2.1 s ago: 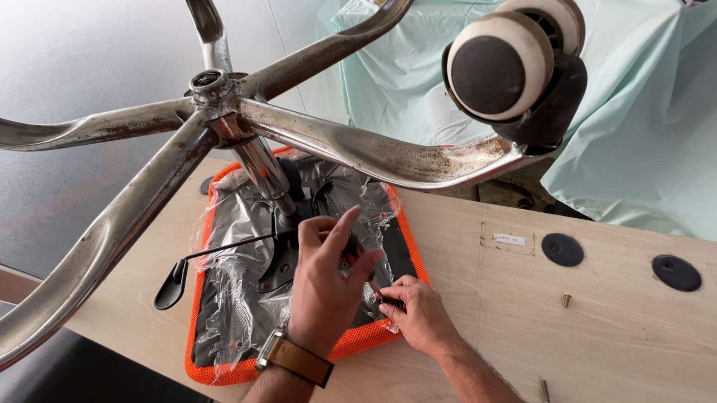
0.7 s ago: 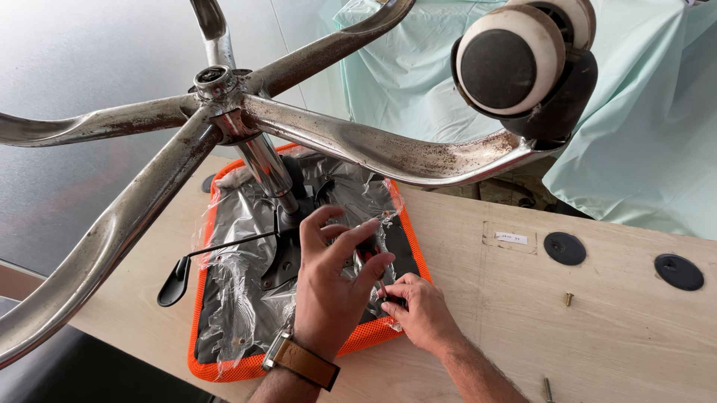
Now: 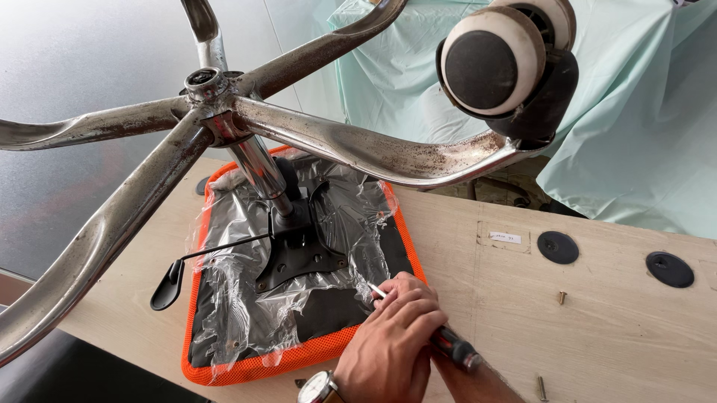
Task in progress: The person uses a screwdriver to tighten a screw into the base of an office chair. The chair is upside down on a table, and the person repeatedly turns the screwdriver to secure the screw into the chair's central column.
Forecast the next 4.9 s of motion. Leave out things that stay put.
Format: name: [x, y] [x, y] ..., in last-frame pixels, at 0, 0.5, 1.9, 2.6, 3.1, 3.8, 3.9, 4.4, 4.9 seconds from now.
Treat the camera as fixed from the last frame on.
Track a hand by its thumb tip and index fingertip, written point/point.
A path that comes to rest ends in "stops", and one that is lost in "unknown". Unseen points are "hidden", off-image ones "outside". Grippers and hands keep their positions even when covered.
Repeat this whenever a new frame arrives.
red and black screwdriver: [437, 335] [386, 273] [359, 259] [372, 253] [370, 251] [359, 251] [357, 253] [361, 254] [349, 255]
left hand: [423, 349]/[443, 317] [396, 284]/[384, 254] [364, 268]/[346, 225] [370, 242]/[371, 204] [383, 242]/[371, 210] [375, 247]/[365, 237] [375, 252]/[362, 245] [373, 249]/[346, 226] [352, 238]/[341, 221]

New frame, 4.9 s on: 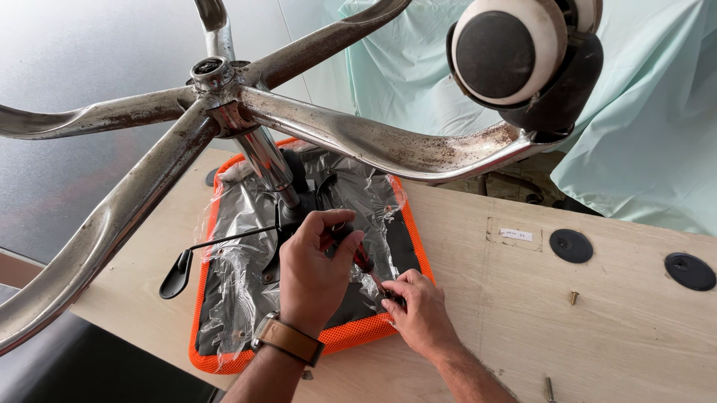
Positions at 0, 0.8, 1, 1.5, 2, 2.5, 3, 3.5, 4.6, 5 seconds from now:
red and black screwdriver: [355, 253] [368, 251] [374, 262] [361, 259] [368, 261] [353, 250] [359, 257] [357, 259] [361, 258] [364, 255]
left hand: [359, 236]/[348, 218] [381, 249]/[370, 220] [370, 241]/[365, 201] [355, 255]/[357, 212] [371, 265]/[370, 220] [368, 248]/[351, 214] [365, 247]/[356, 217] [356, 246]/[354, 209] [353, 247]/[355, 216] [376, 252]/[361, 228]

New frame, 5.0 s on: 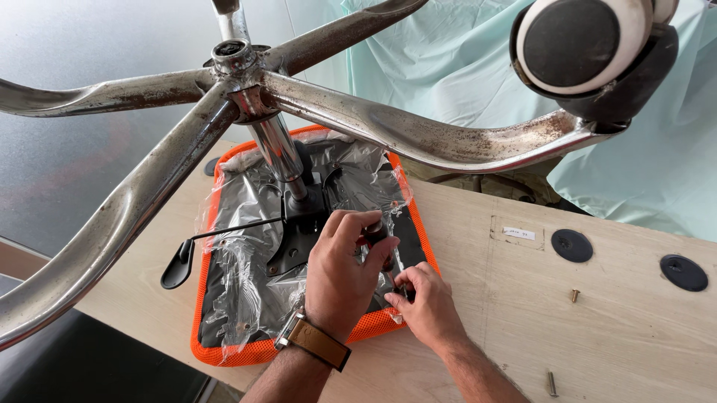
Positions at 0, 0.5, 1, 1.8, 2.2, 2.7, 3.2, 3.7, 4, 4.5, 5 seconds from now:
red and black screwdriver: [380, 244] [365, 252] [374, 246] [374, 242] [382, 236] [380, 260] [385, 243] [387, 270] [389, 267] [391, 261] [388, 259]
left hand: [392, 241]/[377, 217] [389, 234]/[375, 223] [386, 242]/[375, 220] [395, 247]/[374, 209] [387, 239]/[387, 203] [415, 254]/[401, 225] [399, 244]/[396, 212] [414, 250]/[417, 231] [397, 244]/[406, 206] [387, 243]/[399, 201] [398, 249]/[408, 228]

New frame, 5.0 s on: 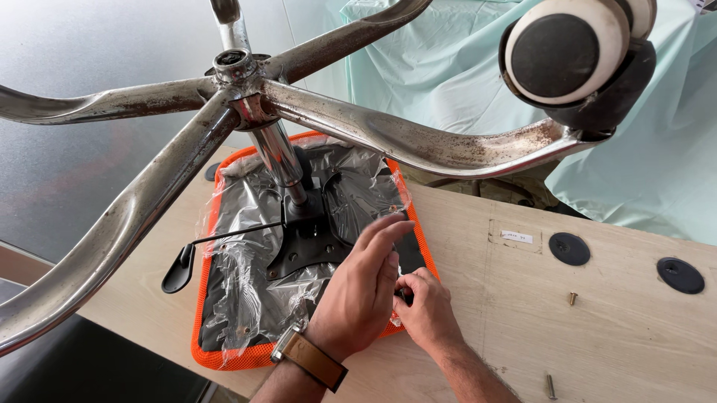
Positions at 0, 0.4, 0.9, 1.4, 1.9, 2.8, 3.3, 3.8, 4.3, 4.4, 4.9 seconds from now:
red and black screwdriver: [386, 262] [383, 260] [380, 258] [374, 259] [380, 252] [378, 256] [368, 263] [384, 253] [393, 268] [392, 263] [366, 261]
left hand: [395, 252]/[405, 231] [377, 252]/[379, 211] [393, 257]/[388, 238] [383, 258]/[380, 233] [388, 256]/[385, 233] [404, 250]/[388, 237] [385, 246]/[376, 223] [399, 259]/[400, 219] [401, 264]/[429, 223] [393, 269]/[414, 225] [365, 243]/[354, 193]

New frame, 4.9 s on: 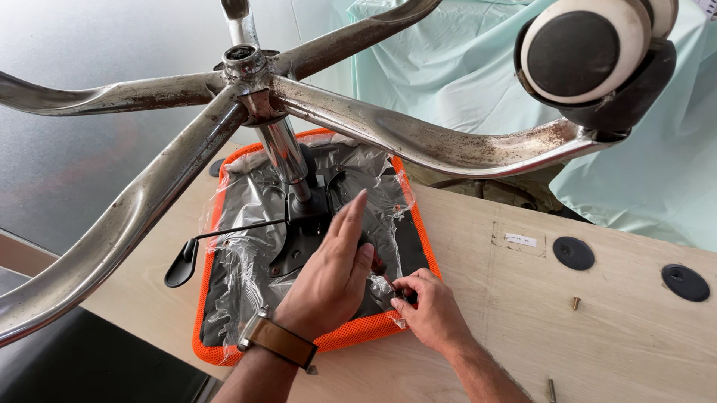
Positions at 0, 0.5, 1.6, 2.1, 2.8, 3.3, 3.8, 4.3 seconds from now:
red and black screwdriver: [373, 259] [381, 265] [385, 258] [391, 264] [375, 255] [376, 260] [376, 250] [379, 260]
left hand: [372, 241]/[363, 189] [378, 247]/[387, 225] [400, 257]/[401, 206] [398, 263]/[407, 232] [398, 252]/[388, 224] [404, 254]/[399, 225] [400, 248]/[389, 212] [414, 255]/[388, 240]

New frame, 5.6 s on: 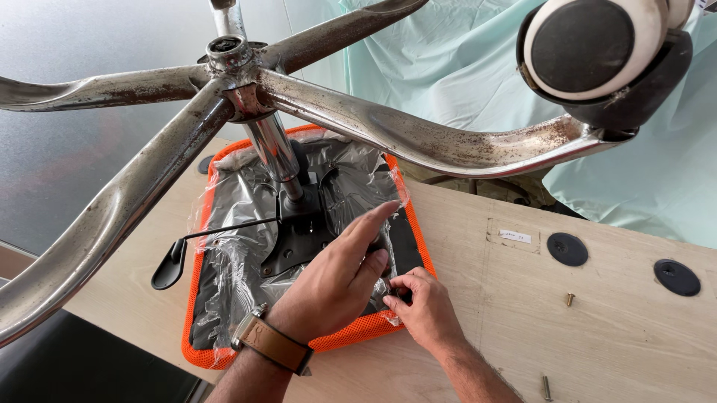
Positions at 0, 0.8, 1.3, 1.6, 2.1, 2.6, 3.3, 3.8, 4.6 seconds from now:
red and black screwdriver: [375, 251] [364, 264] [362, 261] [377, 251] [378, 250] [367, 262] [320, 279] [314, 280] [315, 267]
left hand: [389, 248]/[393, 208] [376, 243]/[365, 239] [374, 243]/[357, 236] [390, 254]/[392, 211] [394, 251]/[397, 218] [377, 260]/[375, 240] [328, 249]/[307, 246] [318, 258]/[302, 249] [339, 261]/[322, 229]
right hand: [385, 298]/[390, 288] [384, 299]/[390, 290] [383, 298]/[389, 290] [384, 298]/[391, 288] [385, 297]/[393, 290] [387, 296]/[395, 292] [385, 300]/[407, 290] [389, 302]/[407, 284] [386, 303]/[388, 266]

